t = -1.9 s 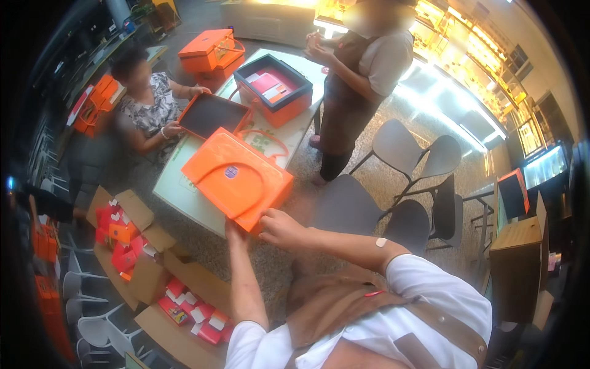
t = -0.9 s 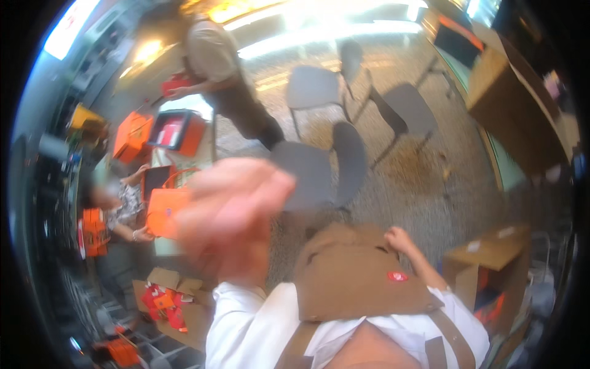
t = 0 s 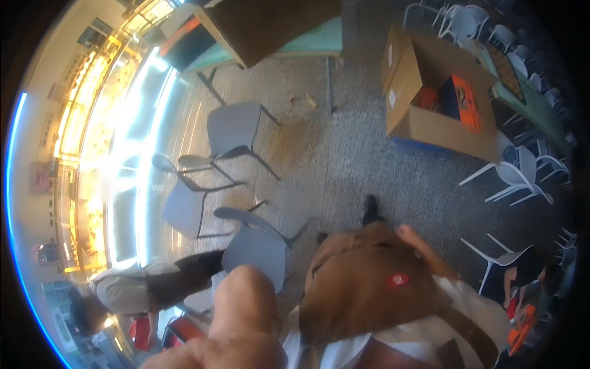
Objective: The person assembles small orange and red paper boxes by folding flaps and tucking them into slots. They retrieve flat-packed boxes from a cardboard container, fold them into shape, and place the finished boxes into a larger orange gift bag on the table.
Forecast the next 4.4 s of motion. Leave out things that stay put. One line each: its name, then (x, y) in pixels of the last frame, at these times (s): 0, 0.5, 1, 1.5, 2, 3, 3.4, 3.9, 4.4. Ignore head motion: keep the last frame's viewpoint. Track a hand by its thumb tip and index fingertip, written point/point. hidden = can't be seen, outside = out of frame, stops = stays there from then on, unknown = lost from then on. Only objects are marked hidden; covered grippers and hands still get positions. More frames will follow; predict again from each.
orange gift box with illustrated panel: (460, 103) (460, 103) (460, 103) (460, 103) (457, 105) (460, 82) (435, 63) (371, 72) (305, 176)
right hand: (394, 234)/(395, 233) (402, 183)/(403, 184) (420, 202)/(420, 204) (464, 143)/(465, 144) (457, 122)/(460, 127) (466, 105)/(463, 104) (465, 90)/(458, 82) (408, 55)/(387, 53) (321, 132)/(305, 136)

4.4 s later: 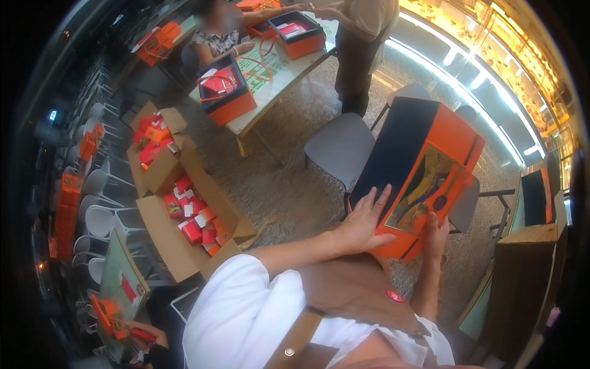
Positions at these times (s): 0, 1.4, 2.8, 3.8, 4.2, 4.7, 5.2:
orange gift box with illustrated panel: (418, 178) (287, 72) (273, 45) stops
left hand: (391, 240)/(385, 185) (290, 122)/(270, 92) (283, 58)/(263, 49) (271, 82)/(262, 74) (270, 81)/(265, 77) (268, 90)/(268, 88) (268, 108)/(271, 106)
right hand: (435, 211)/(433, 201) (316, 88)/(319, 90) (294, 39)/(291, 40) (308, 58)/(307, 66) (309, 62)/(307, 68) (289, 96)/(290, 100) (285, 113)/(285, 119)

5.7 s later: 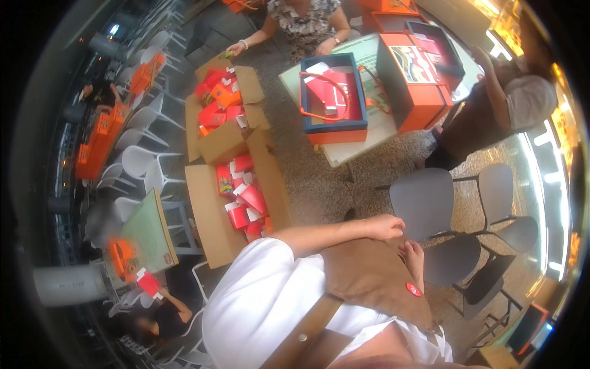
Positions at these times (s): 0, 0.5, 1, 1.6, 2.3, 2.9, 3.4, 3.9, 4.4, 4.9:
orange gift box with illustrated panel: hidden hidden (341, 355) (341, 355) (341, 355) (341, 355) (336, 356) (332, 358) (348, 351) (356, 329)
left hand: (399, 233)/(402, 227) (369, 189)/(371, 190) (359, 144)/(360, 149) (381, 181)/(381, 187) (386, 269)/(384, 269) (396, 280)/(396, 279) (371, 306)/(371, 303) (363, 312)/(364, 306) (347, 328)/(355, 324) (375, 309)/(368, 302)
right hand: (408, 242)/(404, 241) (388, 206)/(388, 206) (346, 199)/(344, 202) (340, 204)/(337, 206) (336, 246)/(333, 244) (339, 312)/(334, 315) (338, 319)/(330, 329) (316, 341)/(312, 345) (329, 340)/(327, 333) (321, 325)/(320, 324)

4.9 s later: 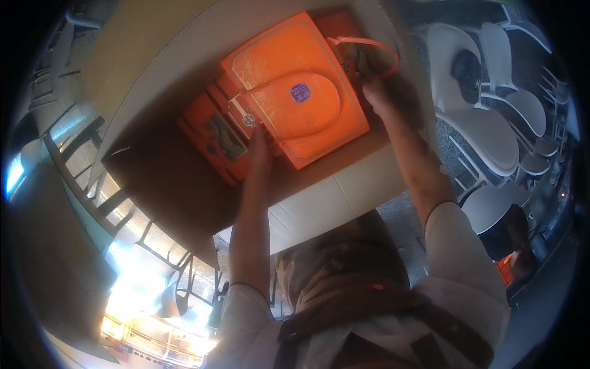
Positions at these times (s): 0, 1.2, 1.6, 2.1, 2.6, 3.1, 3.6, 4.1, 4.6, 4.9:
orange gift box with illustrated panel: (295, 92) (284, 164) (260, 238) (146, 292) (145, 343) (178, 300) (193, 314) (247, 363) (190, 335) (176, 316)
left hand: (256, 123)/(269, 122) (220, 201)/(240, 179) (221, 267)/(236, 233) (188, 333)/(193, 296) outside/(214, 342) (239, 316)/(227, 294) (250, 322)/(240, 303) (279, 344)/(270, 331) (231, 341)/(218, 326) (218, 323)/(209, 306)
right hand: (358, 75)/(359, 71) (356, 86)/(353, 74) (314, 147)/(302, 128) (208, 203)/(206, 178) (145, 267)/(155, 241) (153, 237)/(166, 225) (180, 272)/(193, 261) (206, 322)/(215, 314) (162, 301)/(175, 293) (147, 283)/(160, 275)

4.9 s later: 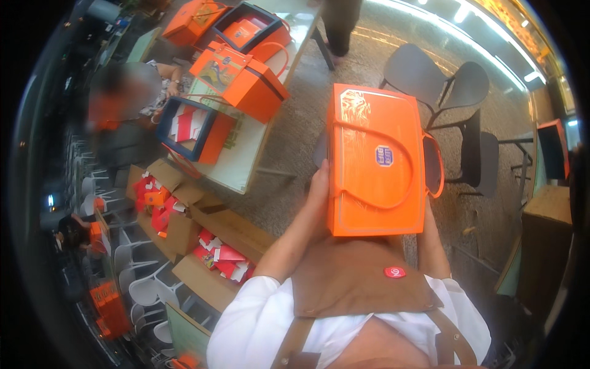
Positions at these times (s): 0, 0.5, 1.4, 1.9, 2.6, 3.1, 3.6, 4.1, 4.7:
orange gift box with illustrated panel: (240, 82) (240, 82) (240, 82) (240, 82) (240, 82) (240, 82) (233, 79) (228, 78) (234, 86)
orange gift box with illustrated panel: (377, 161) (367, 157) (368, 156) (366, 150) (374, 147) stops
left hand: (324, 161)/(339, 162) (320, 149)/(333, 155) (342, 156)/(343, 157) (314, 169)/(313, 168) (256, 166)/(257, 164) (245, 181)/(246, 178) (233, 151)/(234, 148) (242, 112)/(239, 110) (237, 122)/(235, 117)
right hand: (410, 172)/(396, 169) (403, 170)/(392, 167) (393, 179)/(388, 178) (366, 188)/(364, 191) (317, 153)/(317, 157) (292, 85)/(299, 81) (279, 70)/(285, 75) (277, 73)/(278, 80) (283, 90)/(281, 99)

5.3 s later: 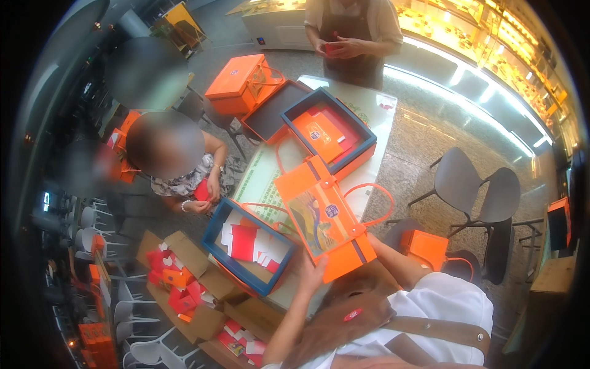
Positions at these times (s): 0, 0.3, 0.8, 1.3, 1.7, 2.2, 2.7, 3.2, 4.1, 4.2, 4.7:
orange gift box with illustrated panel: (324, 219) (330, 229) (333, 239) (415, 261) (438, 265) (440, 264) (428, 251) (428, 251) (428, 251) (428, 251) hidden
left hand: (326, 258)/(312, 243) (335, 275)/(321, 257) (340, 308)/(325, 284) (384, 300)/(387, 283) (408, 295)/(413, 273) (380, 302)/(384, 284) (316, 293)/(312, 284) (300, 303)/(298, 296) (269, 279)/(259, 276) (270, 271)/(261, 268) (260, 254)/(259, 256)
right hand: (349, 240)/(349, 241) (353, 246)/(353, 244) (369, 252)/(369, 243) (449, 288)/(441, 288) (458, 295)/(457, 300) (454, 288)/(464, 284) (415, 259)/(420, 253) (365, 269)/(367, 262) (269, 256)/(265, 242) (265, 252)/(261, 237) (270, 245)/(269, 239)

